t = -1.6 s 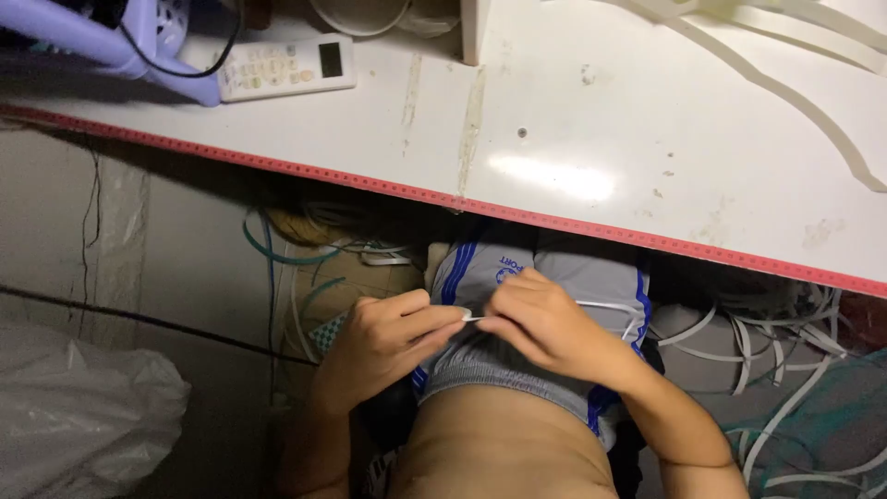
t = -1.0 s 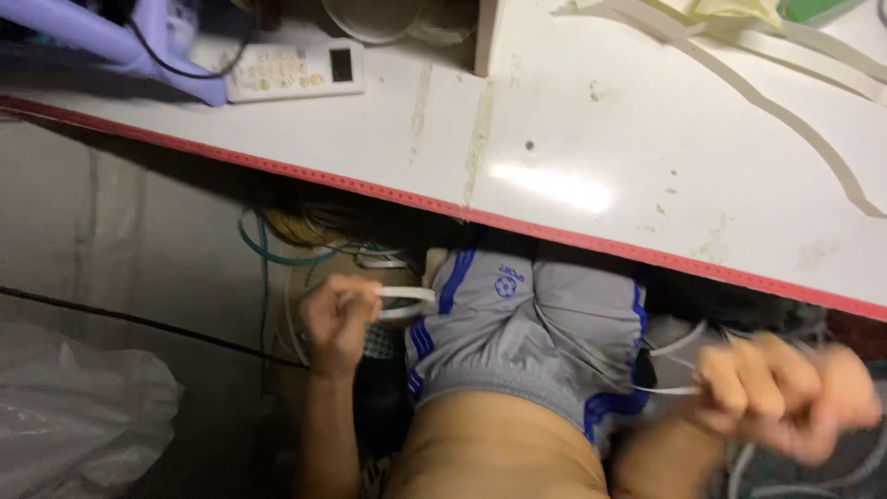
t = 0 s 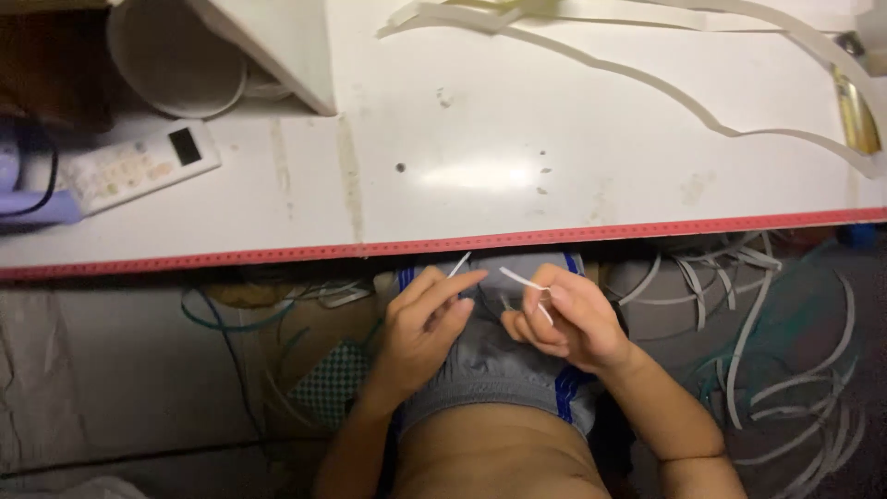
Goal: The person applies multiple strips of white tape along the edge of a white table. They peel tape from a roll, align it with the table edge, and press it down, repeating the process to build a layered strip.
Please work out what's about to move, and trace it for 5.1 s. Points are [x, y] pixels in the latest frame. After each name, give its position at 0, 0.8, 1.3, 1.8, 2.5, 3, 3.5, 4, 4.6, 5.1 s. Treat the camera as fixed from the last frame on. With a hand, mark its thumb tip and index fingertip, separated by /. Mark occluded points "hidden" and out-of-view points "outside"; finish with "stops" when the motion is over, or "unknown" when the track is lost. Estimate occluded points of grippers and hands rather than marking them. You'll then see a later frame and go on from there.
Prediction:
white tape roll: [446, 280] [421, 276] [381, 289] [333, 315] [340, 293] [340, 294] [340, 294] [339, 295] [344, 288] [341, 287]
thin white tape backing strip: [535, 291] [551, 295] [564, 282] [527, 242] [494, 197] [500, 204] [501, 207] [495, 200] [504, 212] [516, 211]
narrow white tape strip: [430, 322] [467, 312] [443, 316] [383, 273] [350, 187] stops
left hand: [465, 298]/[480, 276] [444, 281]/[450, 273] [381, 306]/[394, 299] [363, 331]/[354, 322] [355, 266]/[358, 264] [358, 270]/[356, 267] [355, 274]/[357, 269] [352, 273]/[357, 270] [362, 265]/[357, 267] [352, 262]/[358, 266]
right hand: [557, 288]/[529, 309] [481, 313]/[474, 352] [501, 322]/[498, 341] [422, 218]/[431, 224] [346, 105]/[349, 106] [350, 101]/[354, 105] [351, 100]/[352, 104] [350, 97]/[352, 99] [357, 83]/[358, 92] [399, 30]/[393, 34]

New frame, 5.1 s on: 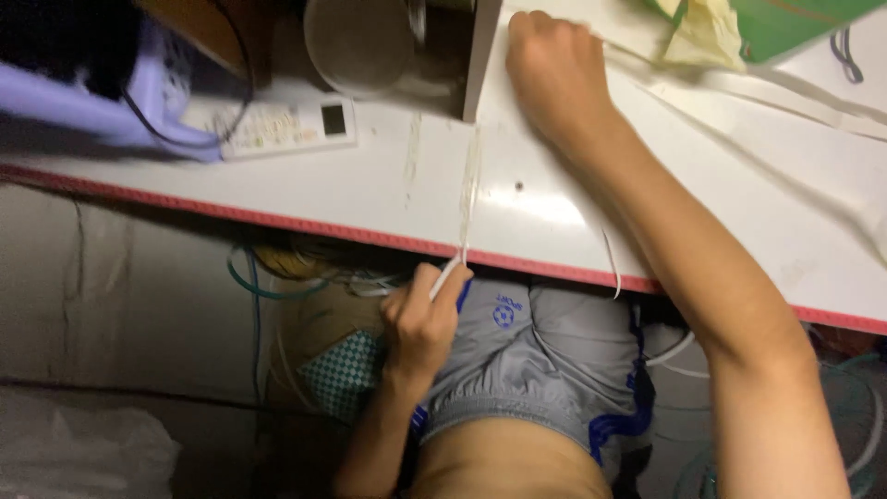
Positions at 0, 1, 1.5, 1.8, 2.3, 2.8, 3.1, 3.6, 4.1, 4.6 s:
white tape roll: [443, 280] [425, 287] [463, 276] [479, 279] [462, 286] [463, 291] [462, 294] [467, 282] [459, 280] [505, 294]
thin white tape backing strip: [608, 247] [587, 129] [662, 330] [759, 342] [759, 338] [740, 325] [702, 340] hidden hidden hidden
left hand: [460, 259]/[464, 264] [455, 277]/[454, 280] [475, 248]/[453, 284] [470, 245]/[450, 288] [465, 268]/[481, 274] [457, 263]/[475, 279] [462, 266]/[477, 280] [466, 258]/[481, 259] [463, 267]/[452, 280] [530, 316]/[533, 310]
right hand: [544, 53]/[540, 55] [830, 97]/[810, 109] [686, 368]/[656, 331] [758, 364]/[772, 348] [747, 336]/[768, 346] [713, 325]/[724, 339] [704, 339]/[714, 339] [660, 388]/[660, 393] [679, 321]/[676, 307] [515, 323]/[512, 275]

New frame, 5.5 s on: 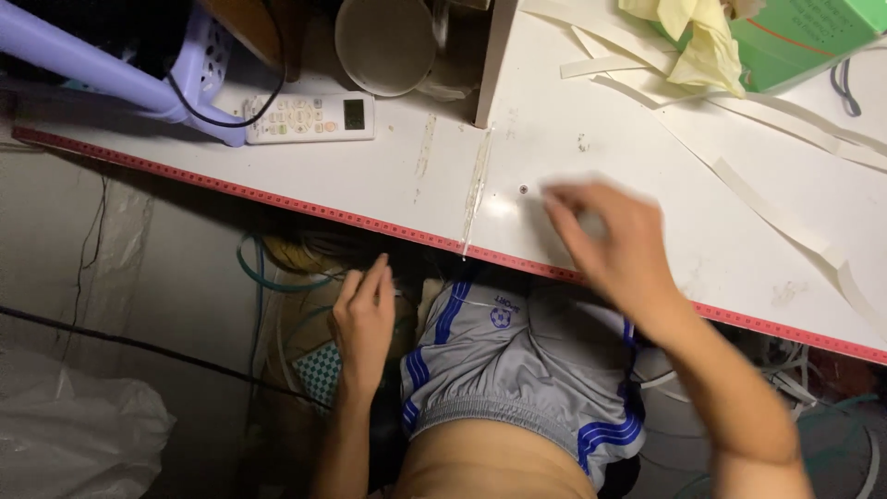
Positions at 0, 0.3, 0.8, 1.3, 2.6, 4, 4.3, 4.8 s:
left hand: [384, 270]/[385, 259] [406, 273]/[407, 260] [429, 272]/[431, 258] [442, 274]/[444, 259] [463, 271]/[481, 269] [483, 277]/[471, 282] [467, 256]/[472, 283] [470, 274]/[483, 271]
right hand: [545, 205]/[542, 187] [498, 125]/[499, 117] [494, 120]/[501, 121] [520, 120]/[504, 132] [519, 279]/[508, 272] [497, 284]/[484, 272] [508, 283]/[497, 271] [490, 280]/[484, 270]

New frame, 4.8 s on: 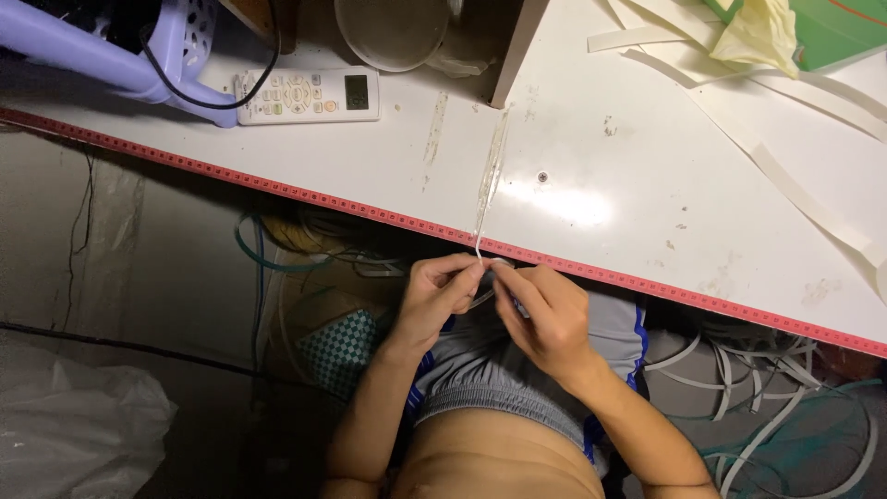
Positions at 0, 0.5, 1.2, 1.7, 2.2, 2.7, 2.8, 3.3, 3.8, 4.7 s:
left hand: [479, 268]/[493, 264] [492, 272]/[493, 274] [470, 253]/[487, 282] [463, 255]/[492, 267] [464, 260]/[492, 269] [459, 261]/[490, 267] [459, 261]/[490, 268] [455, 260]/[488, 268] [464, 267]/[488, 279] [484, 265]/[490, 275]
right hand: [502, 278]/[496, 267] [514, 278]/[506, 267] [490, 272]/[484, 264] [483, 277]/[484, 262] [488, 274]/[481, 262] [491, 277]/[479, 265] [487, 277]/[480, 263] [487, 280]/[477, 266] [487, 278]/[474, 268] [490, 274]/[478, 261]

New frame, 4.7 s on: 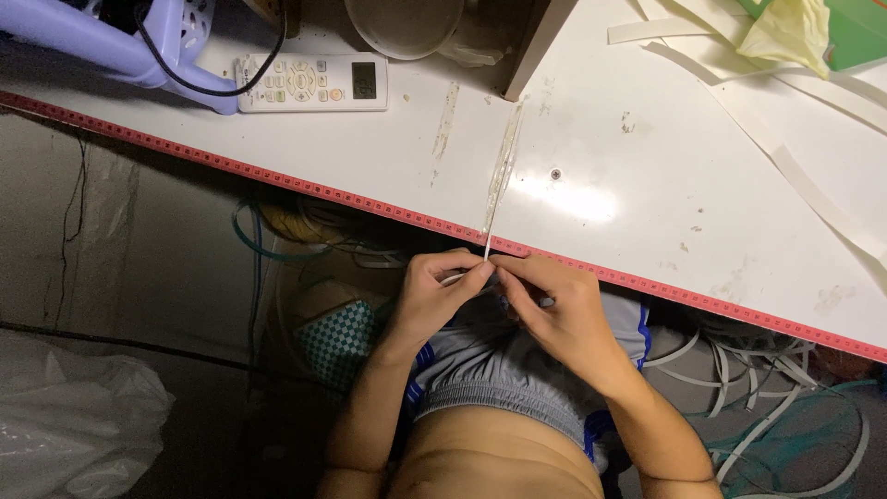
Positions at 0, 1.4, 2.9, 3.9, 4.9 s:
white tape roll: [464, 280] [669, 211] stops
right hand: [500, 274]/[488, 261] [683, 227]/[721, 211] [493, 271]/[485, 262] stops

